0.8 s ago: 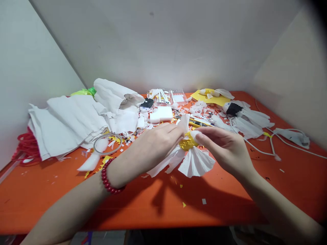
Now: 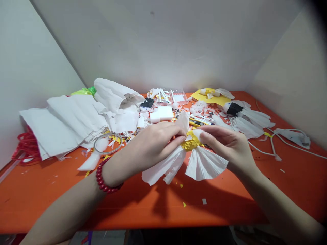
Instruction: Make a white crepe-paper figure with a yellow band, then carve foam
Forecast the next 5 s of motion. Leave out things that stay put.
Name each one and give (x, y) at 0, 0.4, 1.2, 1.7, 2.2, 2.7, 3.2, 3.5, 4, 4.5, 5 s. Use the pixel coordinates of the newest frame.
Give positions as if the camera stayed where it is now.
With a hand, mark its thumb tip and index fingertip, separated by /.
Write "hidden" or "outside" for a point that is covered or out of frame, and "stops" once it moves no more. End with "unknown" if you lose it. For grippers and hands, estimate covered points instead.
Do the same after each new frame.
white crepe-paper figure with yellow band: (189, 142) (190, 143) (185, 136) (186, 135) (186, 128) (187, 128) (188, 129) (189, 129) (191, 130) stops
left hand: (183, 138)/(181, 144) (188, 142)/(185, 141) (188, 137)/(184, 136) (191, 137)/(188, 137) (188, 133)/(187, 127) (187, 135)/(180, 134) (186, 137)/(182, 135) (188, 137)/(182, 134) (188, 138)/(183, 134) (191, 138)/(184, 136) (190, 139)/(186, 130)
right hand: (202, 136)/(197, 133) (200, 138)/(196, 134) (196, 141)/(193, 130) (194, 139)/(193, 131) (197, 137)/(193, 132) (195, 136)/(193, 134) (196, 136)/(194, 135) (199, 134)/(196, 134) (199, 137)/(196, 137) (201, 136)/(199, 138) (202, 137)/(200, 135)

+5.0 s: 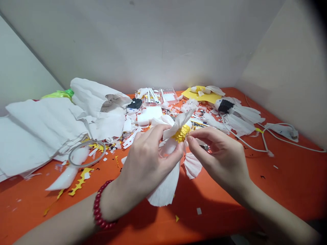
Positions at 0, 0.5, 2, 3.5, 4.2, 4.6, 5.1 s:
white crepe-paper figure with yellow band: (181, 133) (182, 135) (182, 139) (172, 129) stops
left hand: (179, 144)/(173, 135) (179, 145)/(176, 133) (185, 147)/(182, 136) (171, 140)/(172, 142) (170, 139)/(174, 142) (171, 139)/(170, 144) (173, 139)/(172, 144)
right hand: (192, 142)/(189, 140) (190, 142)/(189, 143) (189, 145)/(189, 132) (180, 146)/(182, 138) stops

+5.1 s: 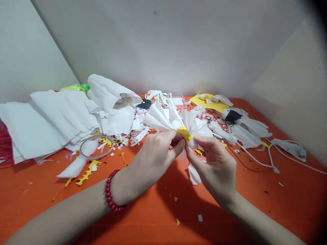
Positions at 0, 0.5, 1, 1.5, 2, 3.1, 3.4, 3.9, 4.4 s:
white crepe-paper figure with yellow band: (183, 133) (183, 133) (186, 132) (186, 131) (184, 131) (187, 130) (189, 129) (189, 127) (186, 127)
left hand: (184, 143)/(182, 147) (182, 145)/(181, 149) (182, 142)/(186, 142) (184, 141)/(185, 145) (184, 142)/(184, 145) (188, 140)/(186, 145) (189, 139)/(187, 144) (180, 138)/(176, 143) (122, 139)/(114, 148)
right hand: (190, 151)/(193, 143) (189, 152)/(193, 143) (191, 148)/(198, 139) (192, 149)/(198, 140) (190, 150)/(195, 142) (193, 148)/(200, 139) (194, 148)/(201, 138) (198, 138)/(201, 130) (199, 134)/(196, 127)

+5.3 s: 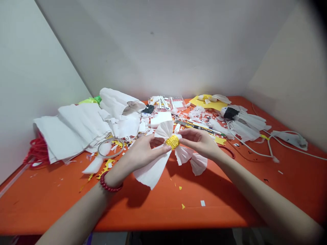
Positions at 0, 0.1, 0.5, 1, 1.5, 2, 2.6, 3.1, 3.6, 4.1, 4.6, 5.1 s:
white crepe-paper figure with yellow band: (171, 142) (170, 143) (162, 138) stops
small pleated white crepe-paper fan: (199, 164) (199, 164) (199, 164) (196, 165) (198, 156) (197, 158) (199, 158) (200, 160) (199, 155) (195, 147) (198, 153) (199, 157)
left hand: (171, 149)/(170, 144) (170, 150)/(168, 144) (163, 142)/(156, 140) (193, 161)/(186, 162) (194, 155)/(192, 153) (197, 154)/(197, 154) (196, 155)/(197, 152) (196, 155)/(197, 152) (194, 152)/(193, 152) (188, 145)/(189, 143) (194, 150)/(191, 148) (195, 155)/(195, 154)
right hand: (180, 141)/(177, 136) (180, 141)/(176, 136) (200, 145)/(196, 146) (194, 157)/(195, 157) (199, 151)/(196, 152) (199, 151)/(198, 153) (198, 152)/(200, 153) (198, 153)/(197, 154) (198, 151)/(197, 145) (197, 154)/(200, 150) (196, 150)/(195, 147) (196, 152)/(193, 152)

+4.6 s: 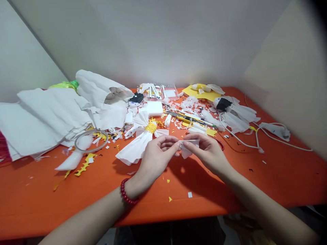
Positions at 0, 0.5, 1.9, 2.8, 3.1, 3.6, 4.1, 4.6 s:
small pleated white crepe-paper fan: (187, 148) (187, 152) (187, 138) (191, 144) (194, 146) (180, 132) (162, 131) (171, 126)
left hand: (182, 144)/(180, 142) (183, 149)/(184, 148) (180, 142)/(178, 142) (183, 150)/(186, 147) (183, 150)/(187, 148) (136, 130)/(138, 129) (151, 130)/(147, 132) (154, 134)/(153, 130)
right hand: (185, 144)/(184, 140) (184, 146)/(182, 145) (190, 147)/(191, 132) (186, 146)/(184, 145) (187, 147)/(186, 146) (171, 135)/(172, 134) (154, 131)/(156, 132) (164, 125)/(164, 125)

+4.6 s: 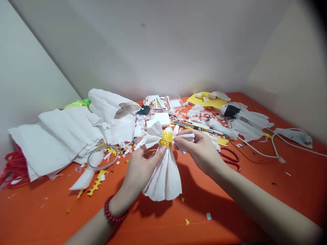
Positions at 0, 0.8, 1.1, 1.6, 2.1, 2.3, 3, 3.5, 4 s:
white crepe-paper figure with yellow band: (166, 141) (167, 143) (167, 143) (168, 144) (169, 144) (170, 145) stops
small pleated white crepe-paper fan: (183, 140) (183, 143) (183, 143) (183, 143) (182, 147) (183, 148) (183, 148) (183, 150) (184, 151)
left hand: (166, 148)/(165, 144) (168, 149)/(165, 145) (168, 150)/(165, 144) (169, 152)/(165, 145) (170, 153)/(165, 145) (170, 154)/(166, 144) (169, 154)/(166, 143) (172, 160)/(165, 152) (170, 160)/(168, 152)
right hand: (176, 140)/(176, 139) (176, 143)/(176, 142) (175, 142)/(177, 141) (173, 144)/(177, 140) (175, 143)/(176, 144) (175, 143)/(175, 144) (175, 146)/(176, 145) (178, 151)/(180, 149) (177, 151)/(180, 149)

